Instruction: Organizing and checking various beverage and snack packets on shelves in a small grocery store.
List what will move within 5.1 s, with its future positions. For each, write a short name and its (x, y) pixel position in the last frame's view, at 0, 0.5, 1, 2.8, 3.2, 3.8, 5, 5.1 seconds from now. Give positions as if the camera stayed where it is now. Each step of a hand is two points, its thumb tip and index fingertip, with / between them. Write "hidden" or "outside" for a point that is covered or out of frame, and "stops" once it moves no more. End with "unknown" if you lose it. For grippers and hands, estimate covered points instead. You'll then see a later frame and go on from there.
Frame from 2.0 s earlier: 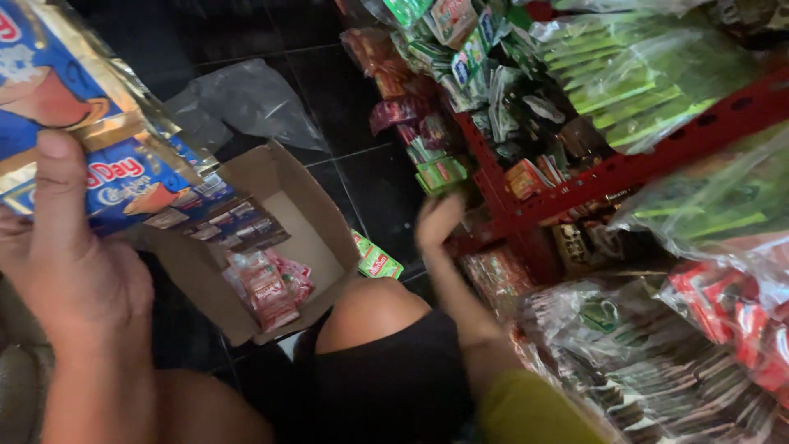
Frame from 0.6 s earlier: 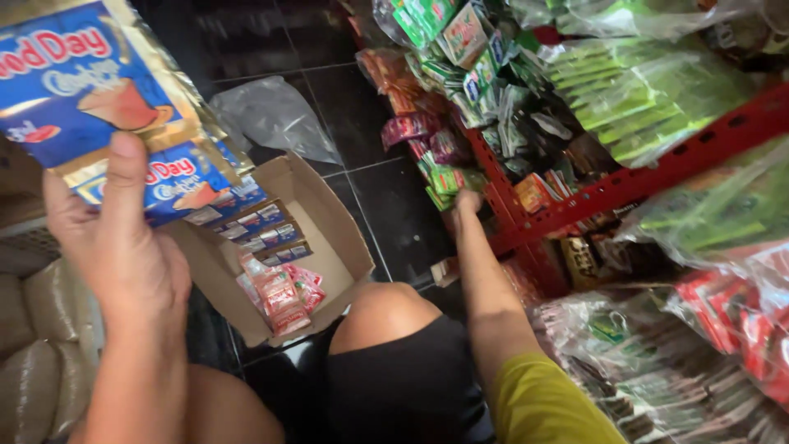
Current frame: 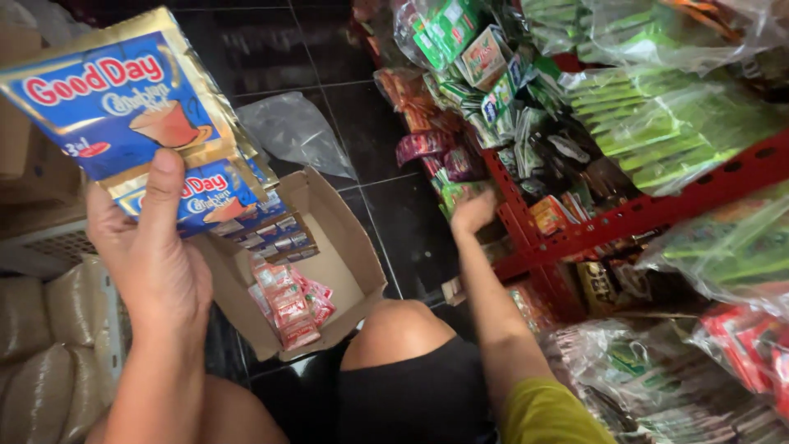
blue Good Day coffee sachet strip: (166, 154) (166, 147) (165, 146) hidden hidden (242, 158) (277, 256) (281, 255)
purple NutriSari sachet strip: (423, 146) (423, 146) (423, 146) (415, 135) (411, 131) (387, 163) (332, 195) (323, 208)
right hand: (467, 195)/(490, 194) (436, 173)/(459, 140) (439, 175)/(438, 168) (414, 134)/(427, 124) (416, 131)/(421, 127) (394, 150)/(391, 145) (356, 158)/(352, 137) (349, 166)/(347, 151)

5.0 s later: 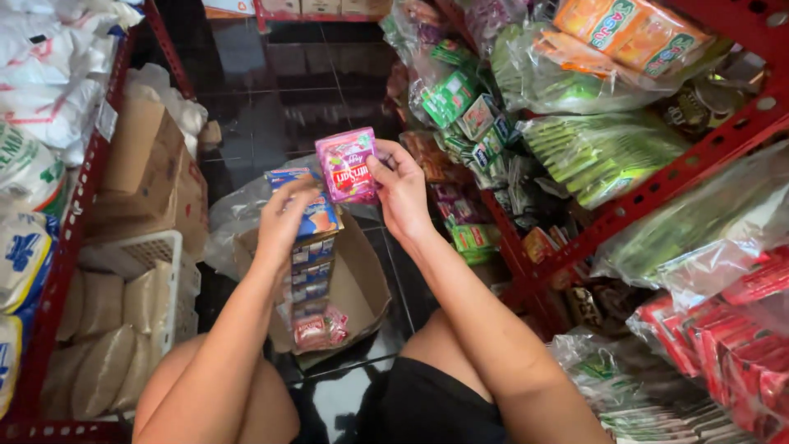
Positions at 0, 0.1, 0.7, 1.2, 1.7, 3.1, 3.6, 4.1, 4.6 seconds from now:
blue Good Day coffee sachet strip: (311, 228) (314, 228) (320, 243) (349, 295) stops
purple NutriSari sachet strip: (349, 166) (343, 173) (372, 174) (368, 191) (341, 198) (291, 208) (295, 201) (338, 220) (357, 225)
left hand: (306, 193)/(312, 183) (318, 200)/(319, 191) (311, 220)/(318, 210) (322, 183)/(326, 185) (334, 201)/(326, 186) (262, 167)/(269, 146) (261, 173)/(265, 157) (319, 222)/(330, 212) (350, 219)/(352, 210)
right hand: (370, 159)/(368, 146) (364, 164)/(364, 155) (398, 155)/(400, 152) (398, 153)/(396, 146) (375, 148)/(365, 149) (330, 235)/(314, 209) (327, 195)/(325, 187) (362, 160)/(364, 160) (391, 151)/(403, 152)

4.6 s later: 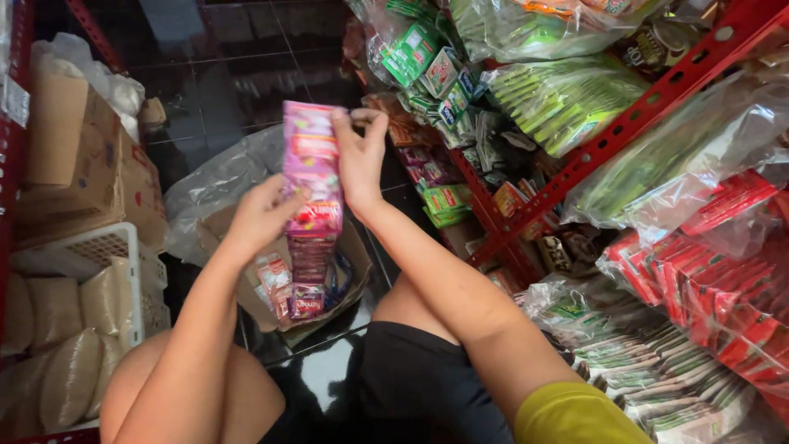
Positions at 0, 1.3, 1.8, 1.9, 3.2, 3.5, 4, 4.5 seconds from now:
purple NutriSari sachet strip: (313, 197) (262, 187) (252, 168) (253, 158) (241, 120) (266, 155) (231, 148) (236, 157)
purple NutriSari sachet strip: (432, 170) (432, 170) (432, 170) (432, 170) (432, 170) (432, 170) (436, 161) (439, 154)
left hand: (305, 192)/(307, 182) (246, 157)/(254, 169) (209, 149)/(225, 168) (205, 144)/(219, 162) (190, 134)/(238, 141) (262, 147)/(255, 140) (218, 140)/(218, 134) (226, 155)/(223, 144)
right hand: (337, 114)/(351, 114) (281, 182)/(280, 140) (276, 169)/(260, 139) (268, 158)/(272, 139) (276, 132)/(272, 113) (321, 115)/(316, 128) (429, 163)/(435, 156) (415, 152)/(425, 146)

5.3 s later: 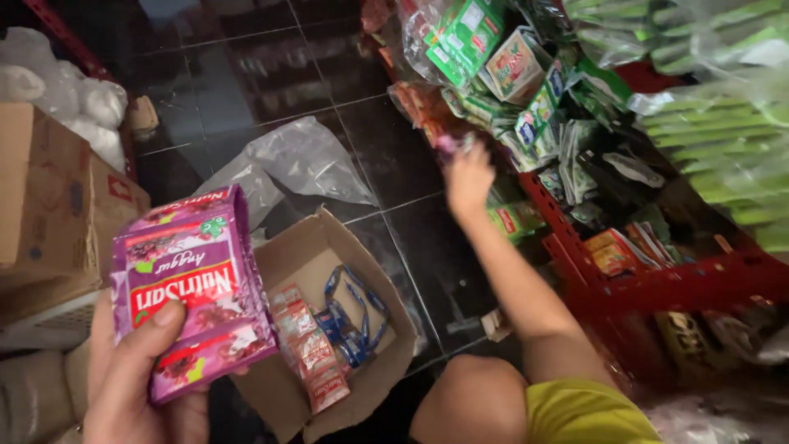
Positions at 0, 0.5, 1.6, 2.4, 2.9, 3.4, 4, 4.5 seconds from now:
purple NutriSari sachet strip: (191, 294) (225, 318) (461, 177) (465, 191) stops
purple NutriSari sachet strip: (451, 148) (403, 262) (415, 287) stops
green and white Segar Sari sachet strip: hidden hidden hidden (473, 209) (355, 317) outside outside outside
left hand: (164, 309)/(158, 259) (205, 346)/(189, 300) (318, 366)/(302, 302) (322, 346)/(324, 320) (293, 366)/(279, 318) outside unknown
right hand: (452, 164)/(463, 153) (392, 303)/(393, 295) (488, 177)/(494, 174) (472, 207)/(484, 205) (496, 302)/(469, 281) outside (513, 248)/(522, 268) (503, 223)/(505, 228)

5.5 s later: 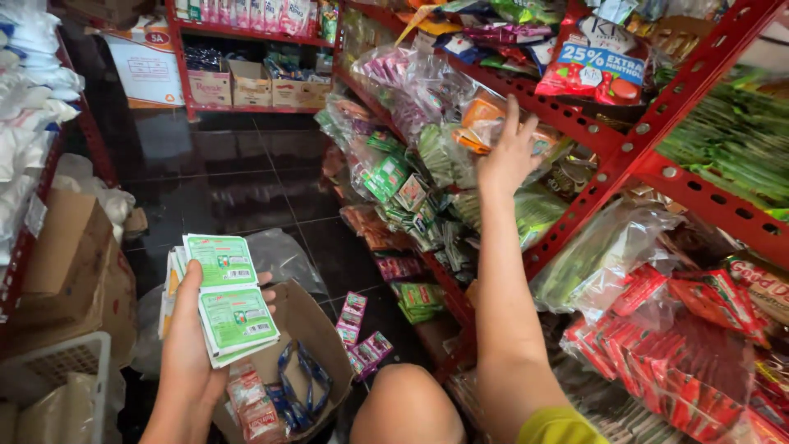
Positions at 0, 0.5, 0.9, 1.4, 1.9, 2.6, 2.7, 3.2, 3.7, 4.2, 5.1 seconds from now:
green and white Segar Sari sachet strip: (226, 296) (218, 299) (204, 297) (205, 280) (193, 282) (220, 304) (223, 309) (192, 284) (182, 281) (157, 278) (199, 285)
clear bag of orange sachets: (481, 130) (497, 120) (418, 115) (273, 271) (262, 264) (292, 311) (296, 315) (303, 246) (281, 273) (290, 219) (293, 277)
left hand: (190, 262)/(245, 257) (185, 268)/(235, 259) (184, 275)/(219, 258) (190, 264)/(222, 251) (188, 267)/(203, 251) (228, 296)/(240, 278) (230, 300)/(238, 281) (176, 274)/(200, 256) (170, 267)/(195, 248) (129, 259)/(174, 227) (206, 269)/(239, 242)
right hand: (483, 155)/(508, 101) (476, 131)/(480, 108) (467, 99)/(476, 85) (313, 215)/(314, 199) (321, 228)/(343, 207) (330, 309)/(314, 260) (325, 313)/(319, 267) (350, 243)/(364, 192) (322, 294)/(313, 248) (338, 232)/(348, 204) (332, 278)/(328, 230)

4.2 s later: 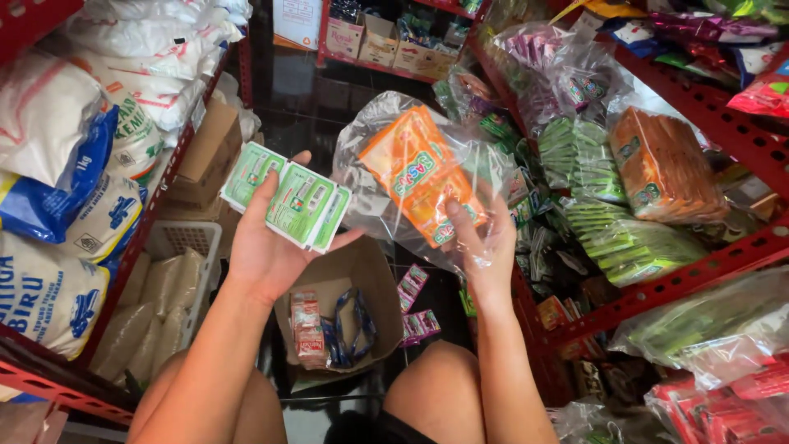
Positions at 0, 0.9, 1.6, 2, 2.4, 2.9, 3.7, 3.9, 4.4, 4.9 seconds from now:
green and white Segar Sari sachet strip: (286, 196) (316, 213) (330, 221) (343, 229) (337, 226) (306, 211) (304, 188) (310, 202) (324, 214) (312, 218)
clear bag of orange sachets: (422, 175) (403, 232) (413, 236) (414, 237) (418, 228) (394, 262) (353, 333) (327, 358) (329, 356) (335, 344)
left hand: (272, 172)/(309, 155) (328, 201)/(356, 186) (335, 206)/(367, 184) (346, 214)/(375, 199) (348, 213)/(373, 197) (296, 185)/(334, 160) (308, 184)/(328, 192) (314, 195)/(327, 213) (330, 210)/(346, 228) (318, 212)/(337, 232)
right hand: (451, 204)/(466, 179) (429, 247)/(439, 200) (464, 225)/(475, 205) (439, 237)/(443, 215) (424, 236)/(436, 199) (428, 229)/(422, 196) (393, 263)/(358, 246) (369, 304)/(339, 267) (338, 315)/(324, 304) (351, 298)/(340, 282)

